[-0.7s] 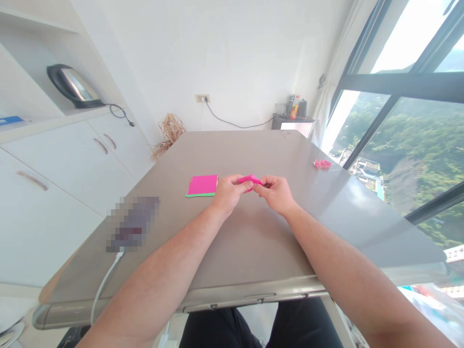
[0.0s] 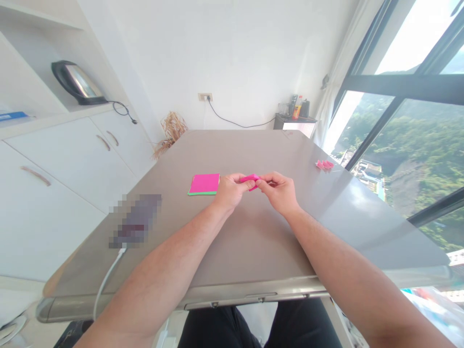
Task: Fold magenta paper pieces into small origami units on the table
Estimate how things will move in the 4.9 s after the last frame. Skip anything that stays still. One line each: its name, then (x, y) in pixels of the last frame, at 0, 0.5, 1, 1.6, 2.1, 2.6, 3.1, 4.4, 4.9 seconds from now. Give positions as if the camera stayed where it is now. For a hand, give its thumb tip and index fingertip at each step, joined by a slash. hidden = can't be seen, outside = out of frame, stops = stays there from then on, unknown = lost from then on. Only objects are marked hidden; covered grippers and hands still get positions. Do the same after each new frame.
left hand: (258, 181)/(253, 184) (261, 183)/(255, 186) (258, 180)/(256, 181) (259, 192)/(247, 199) (260, 192)/(251, 199) (259, 185)/(257, 189) (257, 185)/(259, 186) stops

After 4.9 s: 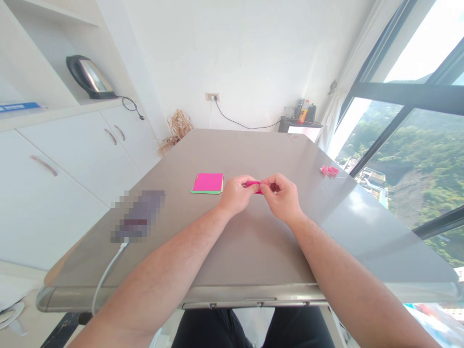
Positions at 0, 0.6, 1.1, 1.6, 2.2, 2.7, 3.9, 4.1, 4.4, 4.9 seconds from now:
left hand: (263, 184)/(261, 186) (264, 185)/(262, 188) (261, 187)/(261, 190) (258, 188)/(263, 191) (259, 183)/(261, 182) (260, 181)/(259, 179) (261, 182)/(254, 176) (260, 181)/(253, 175) (260, 180)/(255, 177) (261, 182)/(255, 180)

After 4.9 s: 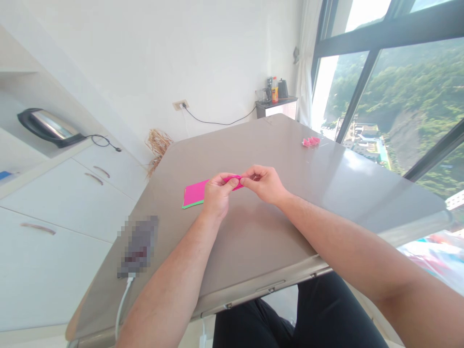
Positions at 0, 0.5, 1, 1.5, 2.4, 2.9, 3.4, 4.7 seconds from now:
left hand: (240, 178)/(236, 178) (241, 179)/(236, 179) (241, 179)/(238, 179) (240, 178)/(238, 178) (241, 179)/(236, 176) (245, 181)/(238, 178) (248, 186)/(240, 181) (239, 183)/(236, 176)

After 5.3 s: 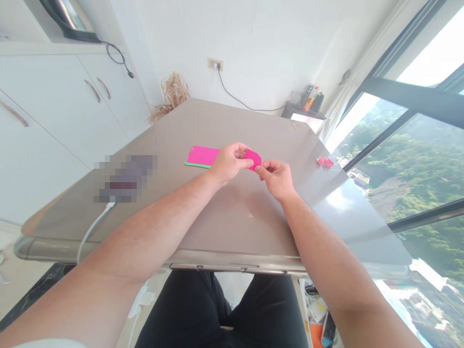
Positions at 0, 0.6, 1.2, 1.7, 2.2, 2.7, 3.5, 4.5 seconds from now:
folded magenta origami paper: (253, 159) (252, 158) (260, 156) (259, 168) (258, 166) (257, 159) stops
left hand: (255, 163)/(252, 155) (255, 162)/(252, 154) (259, 163)/(258, 158) (256, 168)/(252, 169) (257, 165)/(255, 166) (256, 169)/(254, 168) (256, 166)/(258, 150) (257, 161)/(260, 154)
right hand: (256, 167)/(259, 173) (254, 166)/(257, 174) (259, 163)/(263, 171) (262, 162)/(261, 167) (266, 159)/(265, 167) (260, 163)/(264, 170) (260, 165)/(266, 163) (267, 167)/(262, 159)

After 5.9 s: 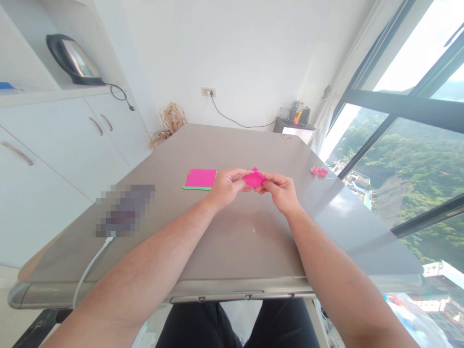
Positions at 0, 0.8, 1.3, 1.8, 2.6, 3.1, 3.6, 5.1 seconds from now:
left hand: (251, 182)/(256, 173) (247, 180)/(253, 174) (246, 181)/(250, 178) (246, 181)/(247, 180) (252, 181)/(247, 172) (254, 183)/(249, 172) (253, 180)/(247, 170) (255, 180)/(251, 179)
right hand: (264, 184)/(255, 175) (263, 184)/(255, 175) (262, 183)/(257, 180) (262, 186)/(258, 184) (255, 183)/(256, 181) stops

